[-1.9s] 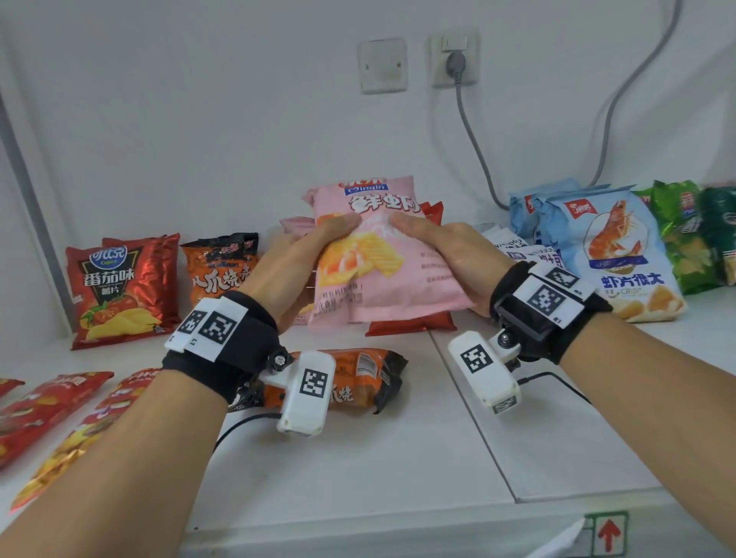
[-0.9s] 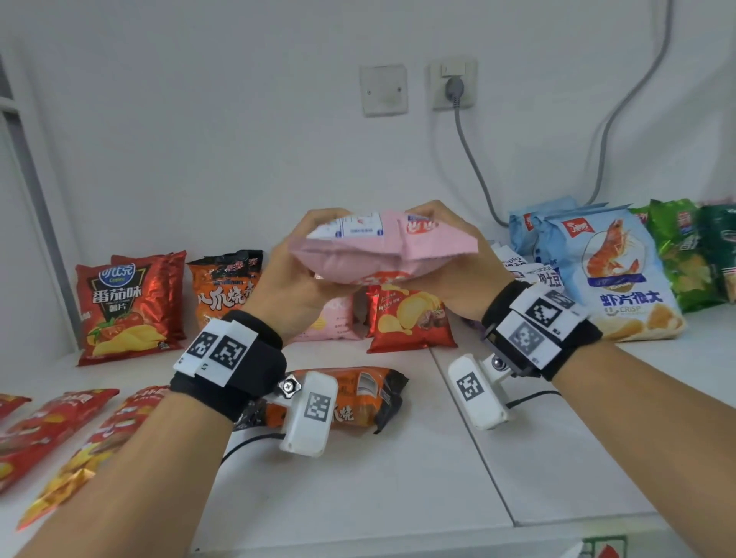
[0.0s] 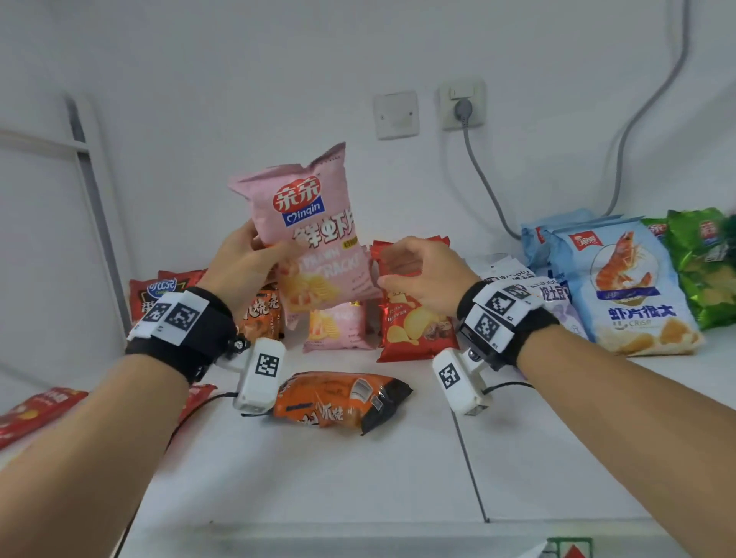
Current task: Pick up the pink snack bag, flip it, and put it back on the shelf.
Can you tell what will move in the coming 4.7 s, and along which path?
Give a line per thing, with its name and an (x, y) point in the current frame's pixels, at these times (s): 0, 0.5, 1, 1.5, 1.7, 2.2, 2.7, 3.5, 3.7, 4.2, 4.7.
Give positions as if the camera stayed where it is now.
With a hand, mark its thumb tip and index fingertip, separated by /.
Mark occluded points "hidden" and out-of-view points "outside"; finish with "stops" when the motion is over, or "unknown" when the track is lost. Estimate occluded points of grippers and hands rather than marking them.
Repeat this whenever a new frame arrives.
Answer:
pink prawn cracker bag: (311, 234) (308, 280) (313, 296) (315, 301) (315, 301) (320, 295) (324, 298) (325, 291) stops
pink prawn cracker bag: (338, 322) (338, 322) (338, 322) (300, 245) (299, 244) (271, 204) (267, 175) (419, 255) (428, 246) (409, 264) (411, 252)
left hand: (305, 245)/(298, 225) (309, 280)/(311, 270) (313, 302)/(322, 287) (319, 311)/(329, 295) (320, 310)/(329, 298) (326, 305)/(328, 295) (327, 296)/(322, 290) (418, 265)/(400, 243) (416, 258)/(403, 242) (403, 259)/(382, 249) (394, 253)/(385, 252)
right hand: (378, 280)/(379, 257) (352, 220)/(357, 215) (340, 235)/(346, 230) (337, 262)/(342, 247) (344, 259)/(349, 253) (320, 200)/(330, 195) (336, 162)/(341, 153) (423, 211)/(430, 200) (436, 217)/(453, 190) (426, 264)/(423, 257) (430, 258)/(417, 260)

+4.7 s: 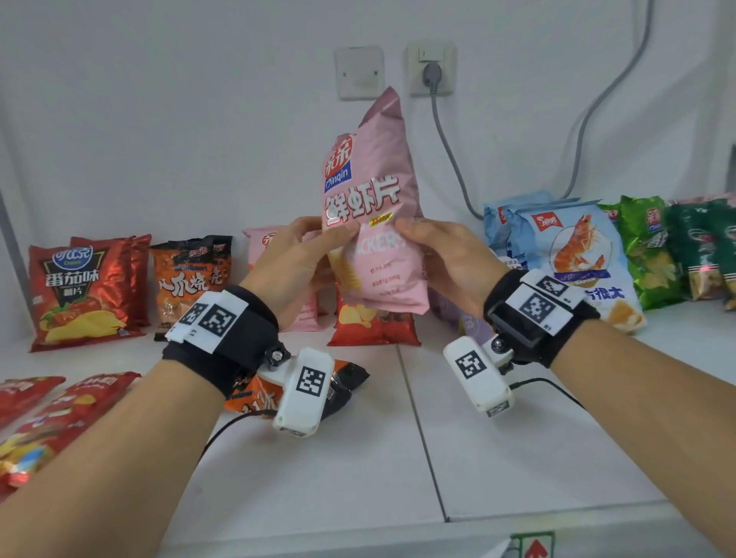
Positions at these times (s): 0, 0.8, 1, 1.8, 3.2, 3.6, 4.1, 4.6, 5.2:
pink prawn cracker bag: (374, 213) (370, 216) (365, 231) (365, 211) (371, 215) (369, 218) (379, 262) (373, 255) (392, 230)
left hand: (353, 222)/(342, 222) (344, 205)/(345, 225) (369, 223)/(353, 224) (354, 229)/(350, 219) (365, 220)/(354, 221) (353, 222)/(362, 222) (368, 234)/(368, 250) (361, 231)/(369, 257) (355, 278)/(350, 207)
right hand: (394, 230)/(378, 233) (389, 228)/(389, 232) (382, 239)/(390, 224) (390, 229)/(388, 221) (387, 226)/(396, 220) (394, 228)/(381, 230) (391, 213)/(380, 246) (389, 225)/(395, 258) (394, 267)/(404, 219)

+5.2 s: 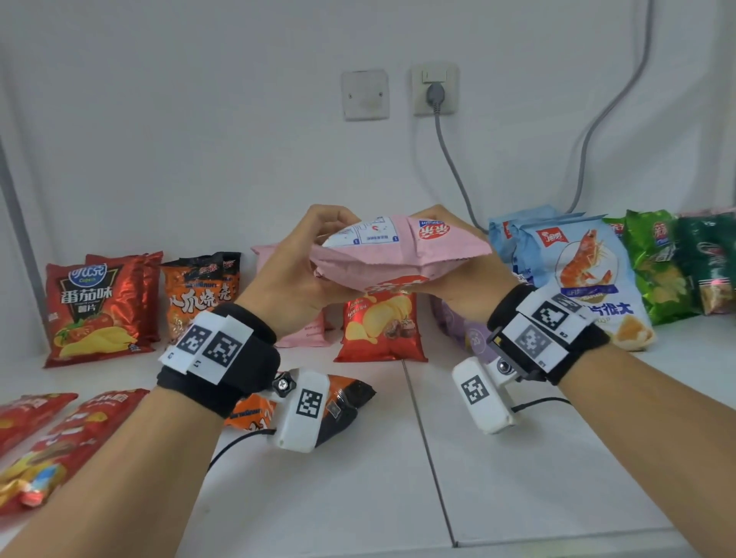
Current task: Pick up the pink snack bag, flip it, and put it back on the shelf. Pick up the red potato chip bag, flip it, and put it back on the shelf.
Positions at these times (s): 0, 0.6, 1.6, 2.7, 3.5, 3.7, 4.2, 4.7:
pink prawn cracker bag: (397, 250) (295, 229) (282, 302) (260, 276) stops
red potato chip bag: (383, 320) (383, 320) (380, 284) (373, 239) (361, 263) (356, 264) (357, 278) (365, 273)
left hand: (361, 296)/(356, 227) (289, 238)/(273, 228) (270, 304)/(263, 309) (369, 245)/(349, 230) (361, 245)/(340, 237) (351, 238)/(341, 236) (360, 248)/(347, 238) (363, 247)/(354, 242)
right hand: (400, 285)/(409, 237) (383, 287)/(416, 265) (375, 311)/(389, 297) (379, 255)/(377, 238) (381, 254)/(379, 245) (391, 245)/(384, 246) (382, 251)/(387, 242) (382, 240)/(384, 230)

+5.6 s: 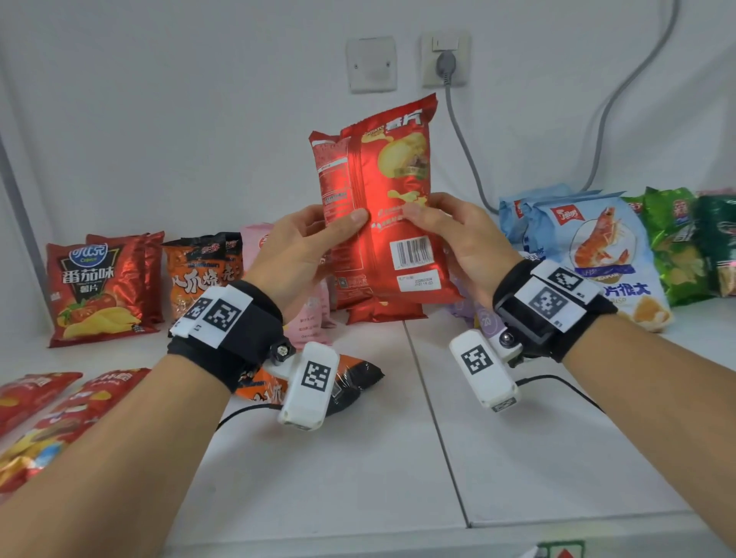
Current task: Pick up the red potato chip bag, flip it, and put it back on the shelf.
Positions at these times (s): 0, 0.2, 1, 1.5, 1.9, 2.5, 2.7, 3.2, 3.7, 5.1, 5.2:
red potato chip bag: (382, 207) (388, 199) (377, 206) (373, 202) (375, 215) (373, 221) (380, 244) (376, 240) (396, 214) (551, 125) (554, 125)
red potato chip bag: (385, 311) (385, 311) (385, 311) (385, 311) (385, 311) (385, 311) (385, 311) (385, 311) (385, 311) (393, 262) (391, 262)
left hand: (360, 215)/(354, 210) (361, 209)/(346, 206) (370, 209)/(355, 207) (358, 201)/(346, 206) (365, 220)/(358, 209) (361, 203)/(366, 227) (356, 203)/(371, 243) (358, 213)/(360, 231) (359, 265)/(352, 201) (391, 269)/(375, 267) (392, 269)/(377, 266)
right hand: (404, 209)/(401, 206) (395, 215)/(393, 209) (392, 219)/(395, 211) (403, 198)/(393, 197) (399, 211)/(401, 200) (399, 214)/(387, 224) (399, 207)/(384, 230) (392, 230)/(395, 244) (396, 260)/(415, 202) (511, 154)/(509, 151) (511, 153)/(510, 150)

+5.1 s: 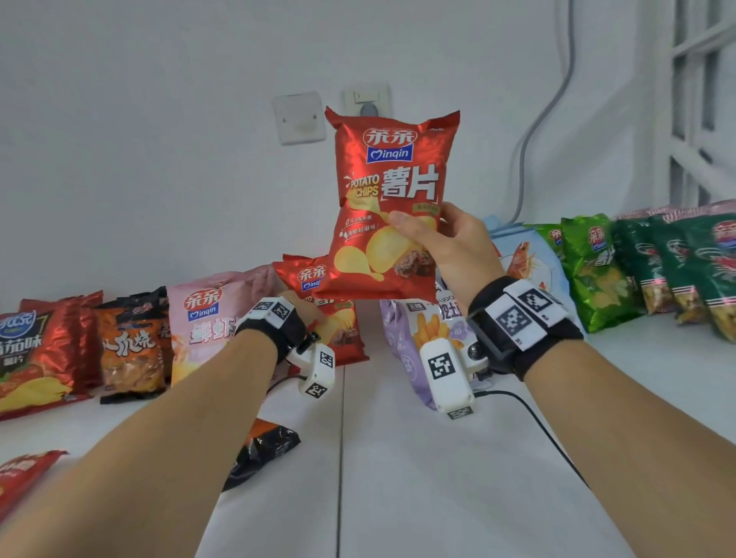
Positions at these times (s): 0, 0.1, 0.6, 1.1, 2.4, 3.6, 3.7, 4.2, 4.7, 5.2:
red potato chip bag: (389, 205) (391, 205) (362, 224) (266, 264) hidden (179, 404) stops
red potato chip bag: (325, 308) (322, 309) (276, 255) (154, 253) (239, 297) (240, 277) (244, 286) (215, 284) (238, 297) (239, 288)
left hand: (325, 315)/(312, 313) (326, 315)/(313, 312) (290, 263)/(278, 248) (188, 256)/(181, 234) (247, 297)/(247, 273) (238, 293)/(236, 282) (238, 291)/(222, 279) (239, 295)/(249, 271) (244, 294)/(240, 274) (229, 285)/(233, 271)
right hand: (393, 214)/(403, 206) (393, 213)/(403, 205) (384, 221)/(399, 214) (310, 252)/(335, 244) (269, 308)/(277, 293) (279, 281)/(277, 289) (272, 290)/(269, 296) (272, 279)/(276, 277) (270, 302)/(293, 283) (277, 286)/(285, 279)

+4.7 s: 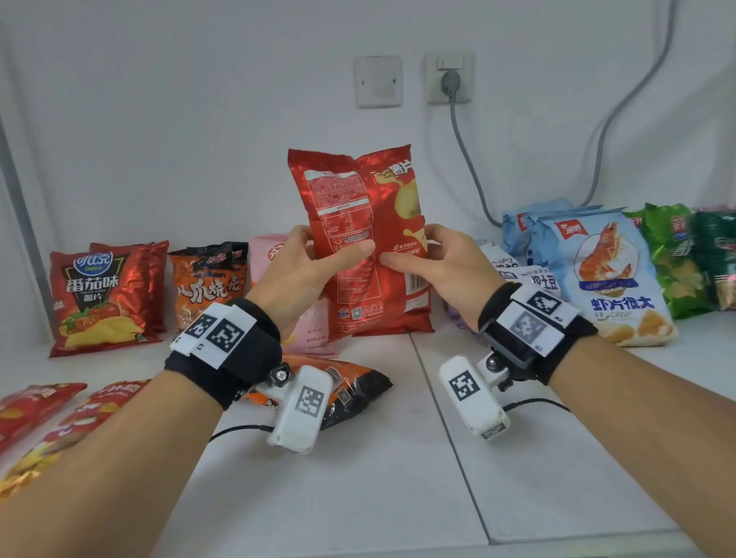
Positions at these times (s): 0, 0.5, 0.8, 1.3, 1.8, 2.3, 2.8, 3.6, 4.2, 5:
red potato chip bag: (366, 239) (371, 230) (380, 234) (376, 223) (380, 247) (371, 252) (385, 285) (390, 243) (357, 228) (401, 278)
left hand: (371, 238)/(345, 224) (352, 229)/(338, 220) (354, 233)/(338, 230) (349, 230)/(339, 218) (361, 214)/(373, 233) (361, 237)/(362, 238) (361, 254)/(375, 276) (359, 268)/(345, 221) (355, 240)/(344, 212) (398, 285)/(390, 261)
right hand: (381, 252)/(394, 238) (393, 235)/(391, 233) (390, 242)/(400, 232) (400, 231)/(382, 242) (382, 241)/(401, 225) (386, 245)/(383, 246) (394, 244)/(385, 261) (401, 266)/(409, 237) (421, 204)/(419, 211) (414, 207)/(413, 198)

